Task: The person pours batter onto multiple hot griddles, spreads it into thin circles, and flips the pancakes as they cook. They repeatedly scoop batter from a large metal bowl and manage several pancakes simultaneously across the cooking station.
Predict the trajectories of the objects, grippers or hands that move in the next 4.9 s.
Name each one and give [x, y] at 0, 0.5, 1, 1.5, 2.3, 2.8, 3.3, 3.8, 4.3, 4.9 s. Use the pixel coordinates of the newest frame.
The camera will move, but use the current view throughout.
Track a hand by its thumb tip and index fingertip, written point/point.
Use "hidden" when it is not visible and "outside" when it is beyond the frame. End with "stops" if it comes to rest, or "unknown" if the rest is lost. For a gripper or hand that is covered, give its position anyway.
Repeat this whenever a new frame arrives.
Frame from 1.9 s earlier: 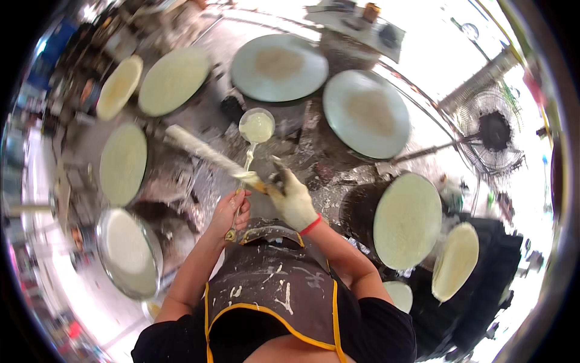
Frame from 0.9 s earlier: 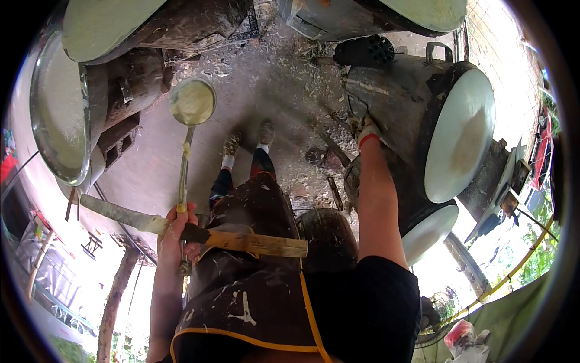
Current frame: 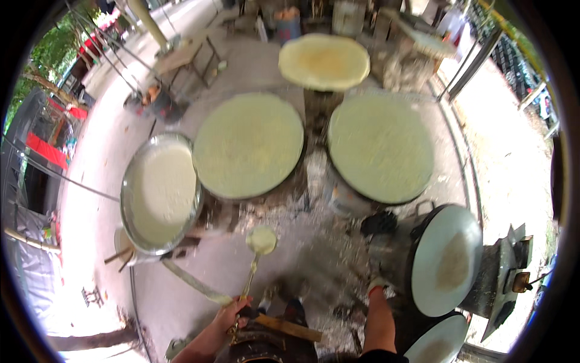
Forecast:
long-handled metal ladle: [255, 263] [214, 247] [144, 225] [157, 221] [114, 167] [363, 350] outside [445, 349] [457, 335] [461, 326]
long spreader blade with wooden handle: [237, 307] [199, 290] [185, 195] [177, 219] [149, 169] outside outside outside [415, 361] [419, 361]
left hand: [243, 297]/[248, 300] [216, 286]/[222, 287] [152, 255]/[155, 260] [162, 244]/[160, 246] [116, 212]/[115, 210] [327, 358]/[321, 357] outside [435, 334]/[439, 334] [447, 318]/[452, 317] [458, 296]/[465, 306]
right hand: [379, 273]/[373, 271] [222, 310]/[218, 283] [196, 220]/[199, 222] [173, 217]/[190, 224] [154, 195]/[161, 188] outside outside outside [410, 361]/[410, 358] [416, 362]/[414, 362]

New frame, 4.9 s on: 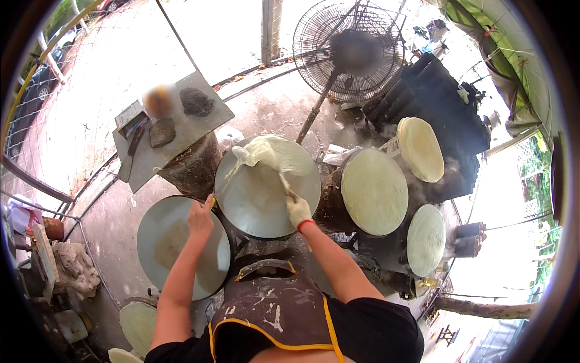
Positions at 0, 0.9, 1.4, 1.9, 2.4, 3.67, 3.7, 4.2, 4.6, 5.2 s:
long-handled metal ladle: [232, 172] [205, 183] [196, 214] [241, 237] [254, 250] [184, 319] [186, 318] [223, 313] [280, 281] [270, 265]
long spreader blade with wooden handle: [287, 189] [299, 176] [267, 192] [299, 177] [287, 193] [273, 239] [273, 239] [296, 240] [311, 209] [304, 202]
left hand: [205, 214]/[210, 194] [215, 237]/[211, 229] [227, 249]/[228, 249] [264, 272]/[258, 271] [277, 291]/[269, 288] [216, 353]/[213, 343] [217, 353]/[213, 343] [255, 344]/[253, 336] [306, 320]/[299, 310] [291, 309]/[287, 300]
right hand: [288, 196]/[290, 191] [301, 181]/[298, 177] [284, 192]/[280, 193] [302, 179]/[302, 181] [293, 193]/[290, 194] [268, 254]/[265, 253] [268, 254]/[266, 253] [300, 252]/[296, 254] [319, 220]/[319, 220] [310, 212]/[306, 204]

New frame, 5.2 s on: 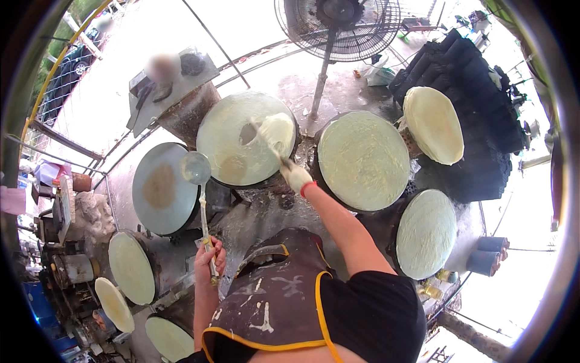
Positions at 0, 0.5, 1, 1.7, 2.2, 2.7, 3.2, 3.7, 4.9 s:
long-handled metal ladle: [202, 198] [209, 195] [226, 207] [216, 173] [154, 186] [163, 170] [143, 180] [138, 194] [130, 240]
long spreader blade with wooden handle: [279, 157] [291, 162] [287, 139] [295, 157] [246, 169] [202, 181] [179, 180] [178, 180] [172, 180]
left hand: [211, 249]/[213, 240] [218, 239]/[218, 233] [230, 235]/[233, 237] [223, 218]/[224, 219] [179, 228]/[177, 224] [169, 200]/[165, 195] [148, 214]/[143, 202] [139, 231]/[134, 215] [153, 253]/[154, 253]
right hand: [284, 168]/[282, 160] [292, 174]/[294, 168] [286, 145]/[284, 143] [300, 171]/[297, 166] [255, 185]/[254, 176] [206, 196]/[210, 187] [181, 187]/[185, 185] [182, 190]/[184, 183] [173, 178]/[175, 179]

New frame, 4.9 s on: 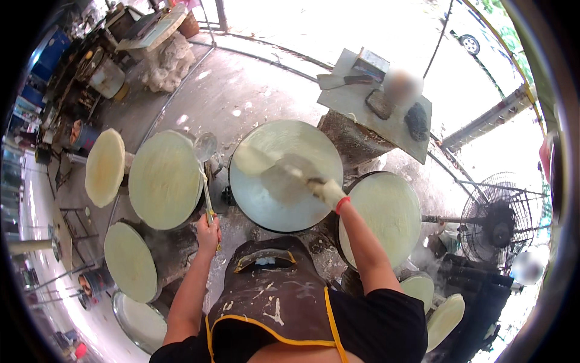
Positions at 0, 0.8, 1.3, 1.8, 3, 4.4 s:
long-handled metal ladle: [203, 174] [242, 222] [246, 233] [168, 232] [217, 265] [217, 248]
long spreader blade with wooden handle: [304, 180] [312, 168] [293, 213] [249, 227] [302, 238] [315, 233]
left hand: [217, 217]/[217, 216] [238, 273]/[233, 263] [233, 279]/[230, 267] [179, 279]/[180, 272] [222, 310]/[224, 301] [210, 292]/[216, 284]
right hand: [309, 183]/[307, 181] [312, 181]/[311, 182] [310, 221]/[307, 220] [247, 239]/[247, 234] [306, 256]/[305, 253] [312, 248]/[313, 242]

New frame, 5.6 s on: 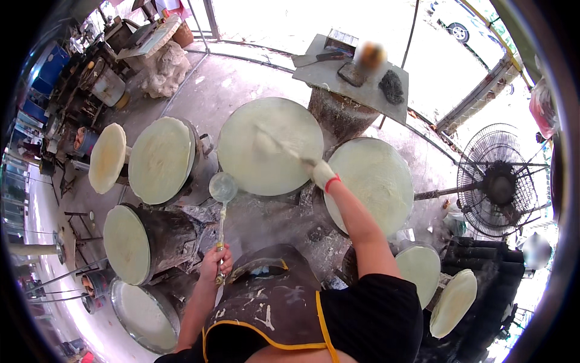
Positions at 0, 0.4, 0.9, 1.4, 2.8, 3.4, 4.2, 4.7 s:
long-handled metal ladle: [223, 213] [227, 192] [233, 191] [170, 245] [111, 287] [108, 263] [115, 303] [120, 308]
long spreader blade with wooden handle: [295, 154] [292, 175] [311, 183] [245, 207] [148, 165] [192, 135] [61, 149] [112, 180]
thin round pancake: [126, 244] [126, 244] [126, 244] [126, 244] [135, 204] [162, 163] [84, 181] [101, 164]
thin round pancake: [160, 161] [160, 161] [160, 161] [160, 161] [160, 161] [127, 168] [87, 178] [100, 164]
left hand: [222, 249]/[226, 247] [233, 227]/[232, 229] [236, 235]/[239, 235] [184, 274]/[185, 273] [119, 299]/[121, 297] [116, 279]/[118, 276] [125, 311]/[127, 309] [129, 314]/[131, 312]
right hand: [305, 165]/[303, 164] [304, 182]/[301, 181] [309, 199]/[309, 194] [252, 229]/[250, 222] [149, 177]/[152, 175] [190, 147]/[195, 146] [69, 151]/[72, 143] [113, 172]/[115, 170]

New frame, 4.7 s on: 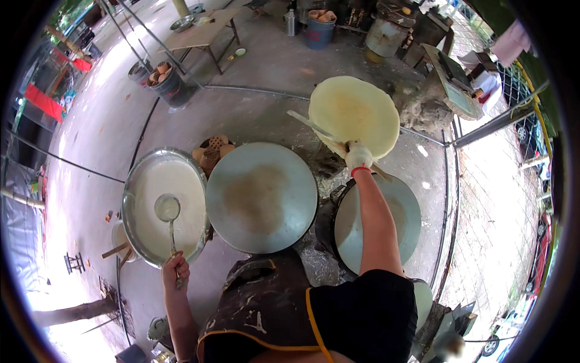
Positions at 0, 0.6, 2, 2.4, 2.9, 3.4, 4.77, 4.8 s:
long-handled metal ladle: [171, 229] [156, 247] [186, 257] [353, 283] [391, 234] [397, 202] [350, 198] [349, 199]
long spreader blade with wooden handle: [335, 142] [198, 226] [219, 235] [334, 301] [384, 272] [384, 243] [391, 237] [395, 244]
left hand: [177, 254]/[180, 251] [164, 261]/[164, 264] [182, 273]/[172, 277] [321, 303]/[316, 301] [366, 248]/[367, 243] [361, 208]/[367, 204] [301, 205]/[319, 197] [299, 207]/[317, 198]
right hand: [349, 146]/[350, 144] [207, 230]/[212, 225] [232, 257]/[235, 244] [336, 321]/[340, 311] [370, 283]/[376, 281] [377, 250]/[375, 246] [389, 253]/[386, 249] [393, 257]/[390, 253]

